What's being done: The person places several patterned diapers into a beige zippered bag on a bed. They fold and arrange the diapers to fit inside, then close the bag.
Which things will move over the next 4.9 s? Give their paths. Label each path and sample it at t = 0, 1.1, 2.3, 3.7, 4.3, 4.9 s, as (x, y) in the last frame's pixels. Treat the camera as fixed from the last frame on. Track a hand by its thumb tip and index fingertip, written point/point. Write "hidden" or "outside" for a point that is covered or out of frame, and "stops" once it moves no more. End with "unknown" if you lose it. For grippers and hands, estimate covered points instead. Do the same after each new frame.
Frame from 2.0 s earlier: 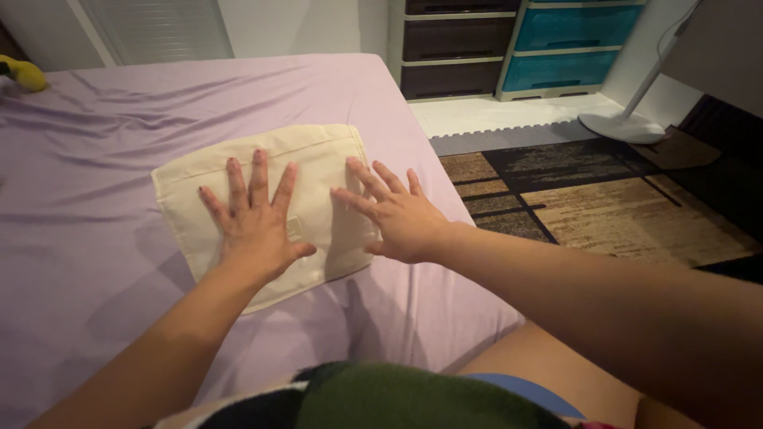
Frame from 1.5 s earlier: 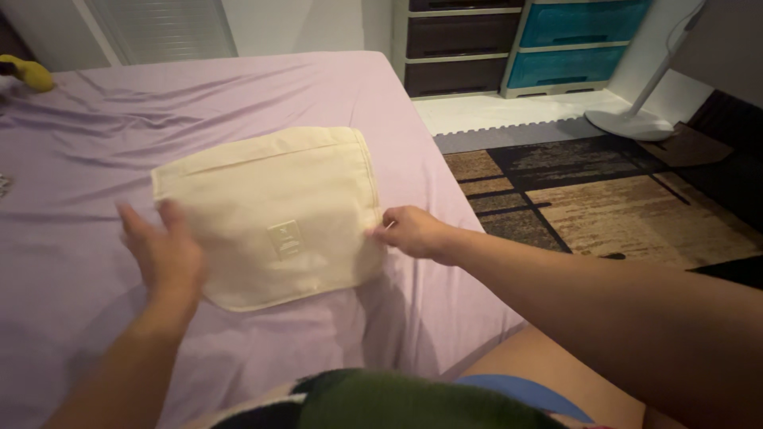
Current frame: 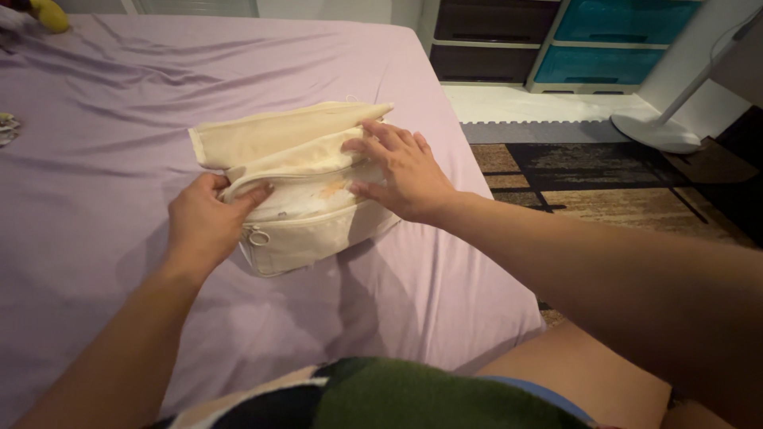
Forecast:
beige zippered bag: (304, 191) (323, 200) (323, 190) stops
left hand: (265, 188)/(235, 184) (256, 173)/(243, 184) (335, 216)/(353, 186) (341, 220)/(346, 189) (375, 256)/(391, 210) (405, 232)/(404, 226)
right hand: (354, 193)/(346, 149) (431, 176)/(438, 175) (385, 250)/(357, 220) (394, 277)/(378, 260) (402, 202)/(406, 210) (417, 195)/(421, 201)

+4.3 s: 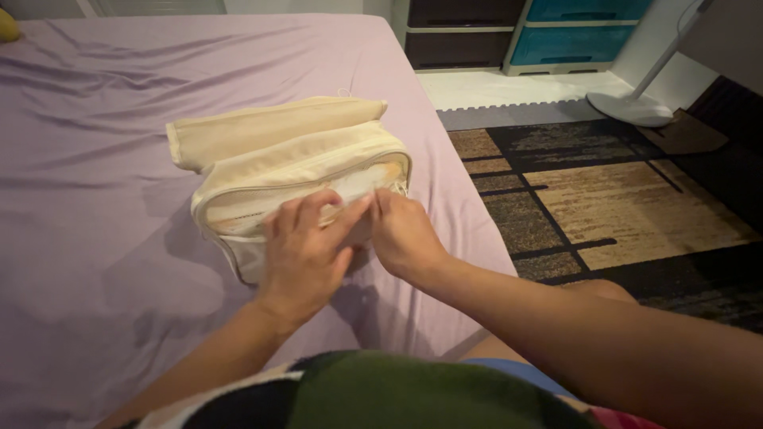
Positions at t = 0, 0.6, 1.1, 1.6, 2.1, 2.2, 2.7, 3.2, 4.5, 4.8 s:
beige zippered bag: (296, 188) (296, 191) (292, 189) (292, 190) (294, 192) (294, 192) (295, 190) (304, 164) (303, 196) (306, 203)
left hand: (350, 250)/(362, 203) (379, 224)/(379, 218) (365, 206)/(368, 219) (263, 241)/(261, 239) (181, 225)/(178, 189) (175, 191)/(175, 167) (198, 101)/(226, 121) (194, 119)/(213, 96) (337, 263)/(283, 195) (315, 224)/(265, 209)
right hand: (375, 195)/(381, 203) (391, 186)/(395, 193) (370, 217)/(377, 215) (397, 163)/(400, 153) (365, 192)/(374, 118) (356, 212)/(355, 119) (362, 235)/(344, 151) (430, 118)/(399, 133) (376, 139)/(412, 94) (367, 146)/(386, 123)

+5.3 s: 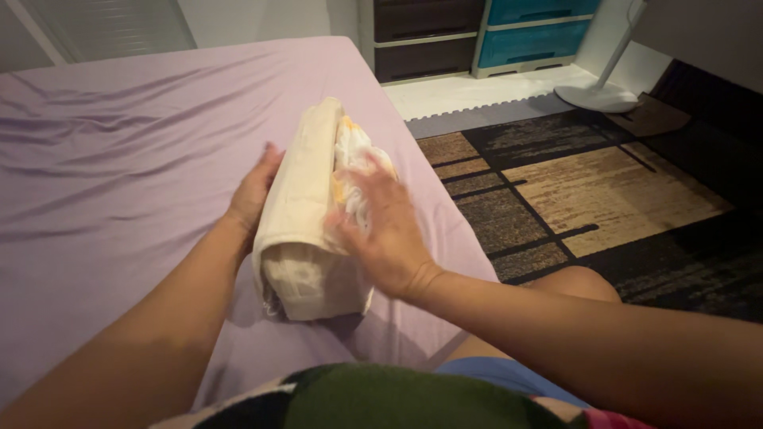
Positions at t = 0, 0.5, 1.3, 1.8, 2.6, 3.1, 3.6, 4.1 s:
beige zippered bag: (320, 217) (328, 209) (330, 204) (334, 204) (305, 231) (290, 249) (295, 244) (306, 245)
left hand: (264, 144)/(307, 157) (286, 176)/(340, 178) (284, 150)/(310, 160) (358, 121)/(348, 86) (228, 162)/(196, 198) (186, 255)/(178, 252) (248, 278)/(212, 230) (273, 266)/(224, 172)
right hand: (333, 217)/(351, 175) (365, 159)/(365, 170) (372, 151)/(398, 130) (263, 228)/(276, 159) (366, 210)/(379, 166) (353, 182)/(368, 144) (362, 234)/(393, 131) (357, 263)/(345, 166)

